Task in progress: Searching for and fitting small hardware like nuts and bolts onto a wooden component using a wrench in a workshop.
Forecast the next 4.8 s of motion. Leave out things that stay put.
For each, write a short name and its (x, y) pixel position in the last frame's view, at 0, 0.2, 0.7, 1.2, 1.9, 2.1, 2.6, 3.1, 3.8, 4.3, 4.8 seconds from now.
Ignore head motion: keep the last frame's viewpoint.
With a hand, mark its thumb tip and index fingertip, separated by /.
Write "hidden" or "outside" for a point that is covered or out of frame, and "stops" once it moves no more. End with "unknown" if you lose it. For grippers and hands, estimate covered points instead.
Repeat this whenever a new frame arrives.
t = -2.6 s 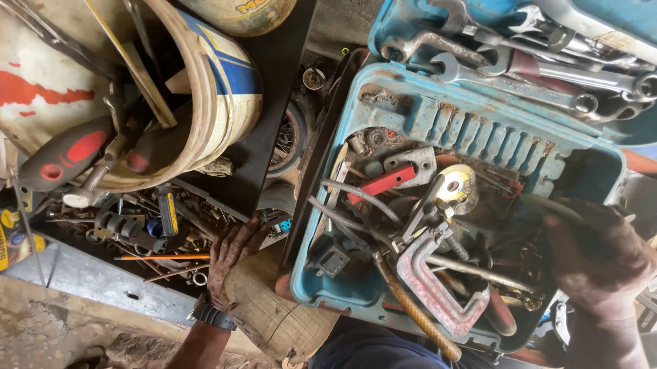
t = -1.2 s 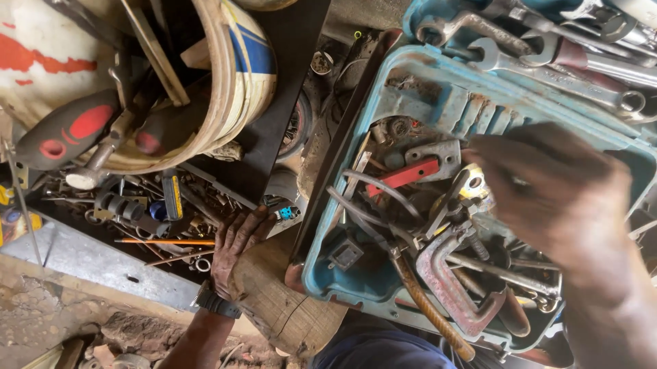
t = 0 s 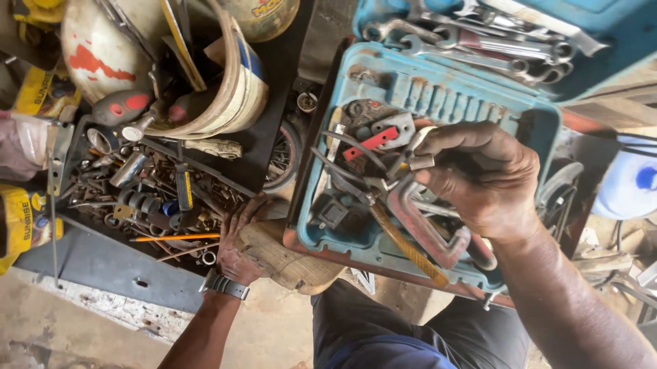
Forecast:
small metal socket: (421, 162) (473, 190) (528, 268) (329, 332) hidden hidden hidden hidden hidden hidden hidden
metal snips with yellow handles: (388, 223) (388, 223) (388, 223) (388, 223) (388, 223) (388, 223) (388, 223) (393, 217) (385, 154) (422, 210) (402, 184)
worn red C-clamp: (416, 223) (416, 223) (416, 223) (416, 223) (416, 223) (416, 223) (416, 223) (416, 223) (424, 198) (429, 236) (382, 231)
flat red bar with holes: (371, 144) (371, 144) (371, 144) (371, 144) (371, 144) (371, 144) (371, 144) (346, 140) (396, 100) (401, 109) (401, 109)
left hand: (282, 251)/(271, 203) (282, 248)/(272, 201) (291, 245)/(277, 201) (293, 236)/(273, 203) (250, 235)/(225, 203) (270, 242)/(250, 207) (290, 243)/(272, 201) (283, 250)/(270, 199) (278, 252)/(264, 200) (276, 244)/(266, 200) (280, 242)/(270, 203)
right hand: (419, 179)/(433, 148) (477, 204)/(486, 180) (515, 273)/(513, 249) (341, 335)/(336, 326) (72, 233)/(71, 219) (137, 318)/(136, 299) (428, 287)/(428, 282) (338, 165)/(348, 129) (390, 109)/(430, 58) (409, 210)/(398, 197) (355, 173)/(334, 170)

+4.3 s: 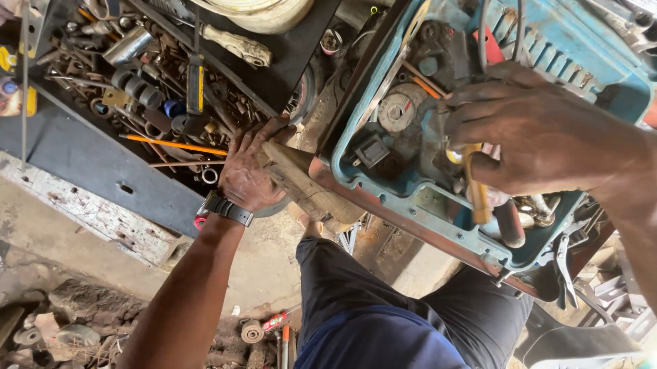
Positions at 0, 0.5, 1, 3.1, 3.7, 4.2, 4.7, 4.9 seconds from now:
metal snips with yellow handles: (475, 169) (470, 132) stops
worn red C-clamp: (495, 195) (477, 162) stops
left hand: (288, 180)/(288, 128) (294, 177)/(293, 132) (296, 180)/(291, 130) (303, 172)/(287, 140) (308, 169)/(290, 120) (305, 172)/(292, 149) (297, 172)/(292, 123) (303, 177)/(294, 128)
right hand: (465, 166)/(451, 150) (412, 111)/(390, 102) (385, 124)/(404, 111) outside (61, 136)/(52, 117) unknown

